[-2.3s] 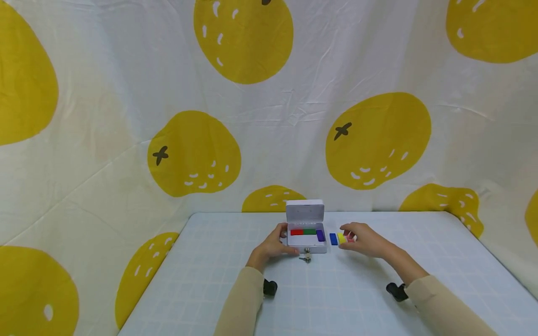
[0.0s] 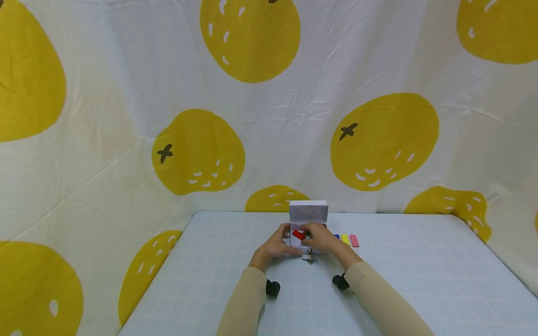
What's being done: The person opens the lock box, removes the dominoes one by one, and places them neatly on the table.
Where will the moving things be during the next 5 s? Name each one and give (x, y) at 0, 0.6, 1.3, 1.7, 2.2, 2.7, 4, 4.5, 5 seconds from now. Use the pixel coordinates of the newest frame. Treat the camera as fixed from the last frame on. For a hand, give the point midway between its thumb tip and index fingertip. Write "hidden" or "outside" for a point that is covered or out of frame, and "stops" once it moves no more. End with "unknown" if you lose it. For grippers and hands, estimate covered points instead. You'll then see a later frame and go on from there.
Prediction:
red domino: (299, 235) (297, 235) (295, 236) (295, 236) (295, 235) (301, 231) (315, 230) (322, 231) (329, 233)
right hand: (298, 239) (295, 240) (292, 241) (292, 242) (292, 240) (299, 235) (313, 236) (321, 235) (328, 238)

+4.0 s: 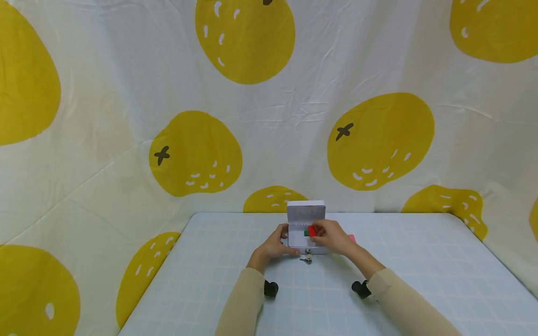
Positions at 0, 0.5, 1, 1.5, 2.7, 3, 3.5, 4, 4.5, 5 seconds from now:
red domino: (312, 231) (319, 231) (326, 233) (336, 234) (359, 235) (361, 237) stops
right hand: (311, 236) (318, 235) (326, 238) (335, 239) (359, 240) stops

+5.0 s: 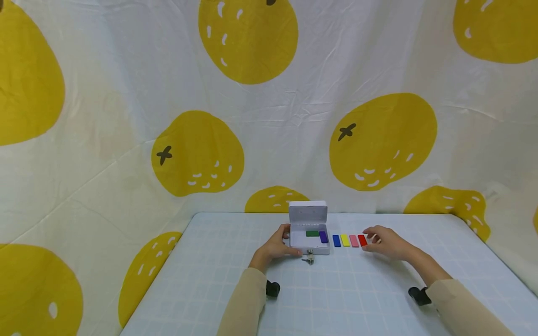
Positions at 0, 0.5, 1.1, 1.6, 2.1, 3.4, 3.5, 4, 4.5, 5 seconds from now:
right hand: (363, 244) (350, 243) (331, 241) (317, 241) (310, 239) (307, 240) (305, 241) (302, 243) stops

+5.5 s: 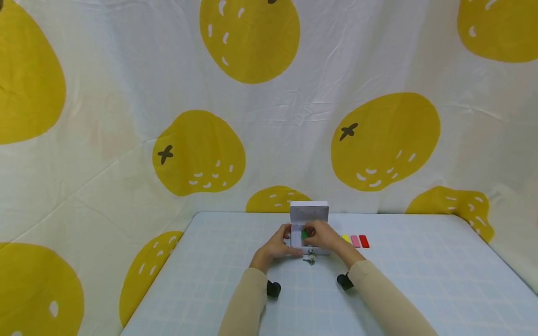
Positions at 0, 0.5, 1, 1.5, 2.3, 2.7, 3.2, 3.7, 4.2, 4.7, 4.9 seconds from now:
green domino: (305, 235) (310, 234) (316, 232) (324, 232) (336, 235) (346, 234) (357, 235) (368, 236) (373, 239) stops
right hand: (302, 239) (307, 238) (314, 236) (322, 237) (335, 239) (345, 239) (356, 241) (367, 242) (373, 243) stops

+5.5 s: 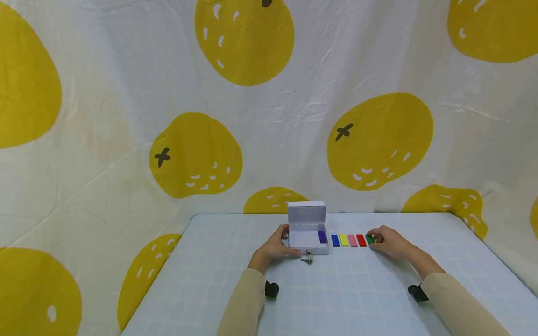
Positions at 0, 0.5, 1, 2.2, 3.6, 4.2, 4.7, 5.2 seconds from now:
purple domino: (322, 237) (322, 237) (322, 237) (322, 237) (321, 236) (319, 236) (312, 237) (307, 238)
right hand: (370, 242) (374, 244) (371, 243) (331, 241) (317, 240) (315, 240) (308, 241) (304, 241)

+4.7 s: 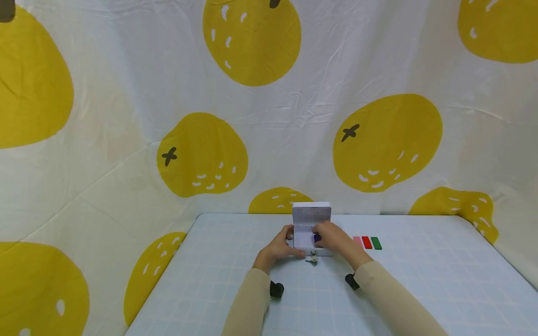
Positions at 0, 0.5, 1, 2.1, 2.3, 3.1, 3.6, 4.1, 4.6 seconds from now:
purple domino: (317, 238) (312, 239) (312, 238) (311, 233) (315, 231) (334, 233) (353, 232) (365, 233) (381, 234)
right hand: (313, 242) (309, 242) (310, 245) (309, 238) (312, 238) (332, 238) (351, 238) (364, 238) (380, 240)

